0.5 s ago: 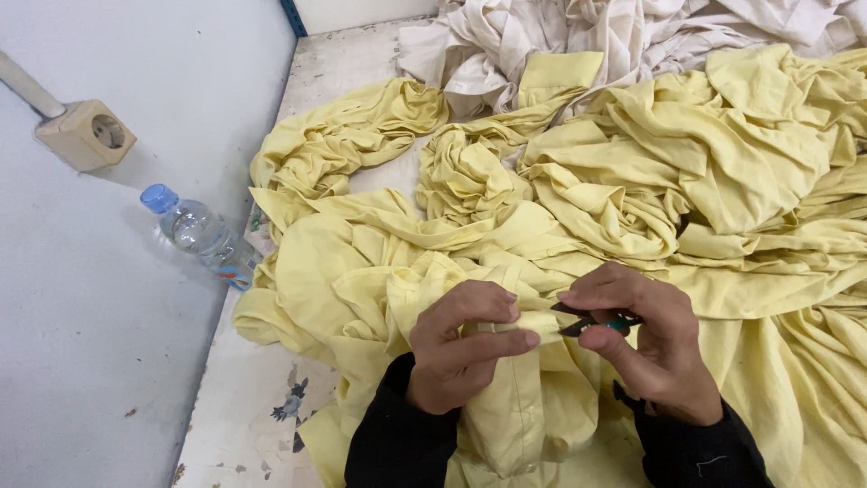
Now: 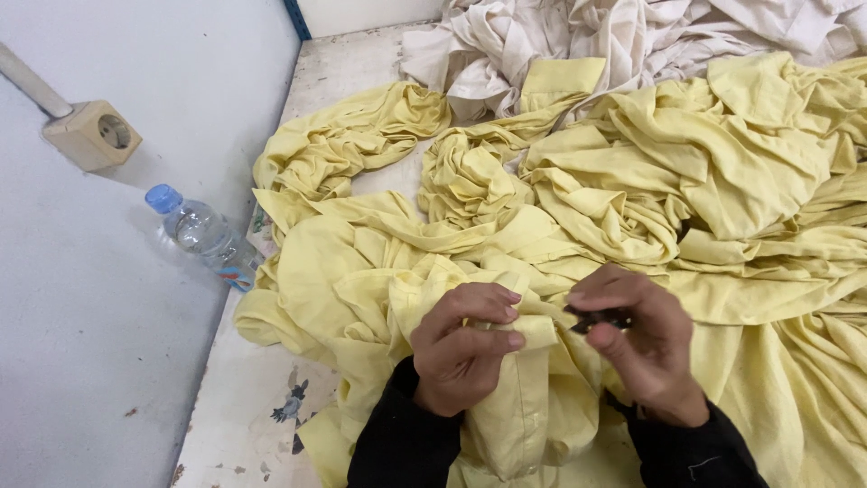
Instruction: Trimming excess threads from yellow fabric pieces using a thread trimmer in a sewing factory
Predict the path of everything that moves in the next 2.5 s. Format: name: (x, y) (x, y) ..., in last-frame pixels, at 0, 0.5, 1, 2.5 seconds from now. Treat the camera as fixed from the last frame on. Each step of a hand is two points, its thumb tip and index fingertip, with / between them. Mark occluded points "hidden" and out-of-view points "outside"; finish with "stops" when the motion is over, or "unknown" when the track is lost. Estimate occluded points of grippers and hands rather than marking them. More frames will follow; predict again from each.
black thread trimmer: (600, 320) (600, 321) (621, 309) (740, 248)
yellow shirt: (512, 366) (517, 366) (516, 362) (527, 345)
left hand: (508, 322)/(517, 342) (507, 327)/(518, 337) (503, 320)/(520, 333) (455, 323)/(462, 308)
right hand: (591, 333)/(576, 304) (586, 327)/(575, 309) (603, 310)/(600, 298) (674, 227)/(674, 197)

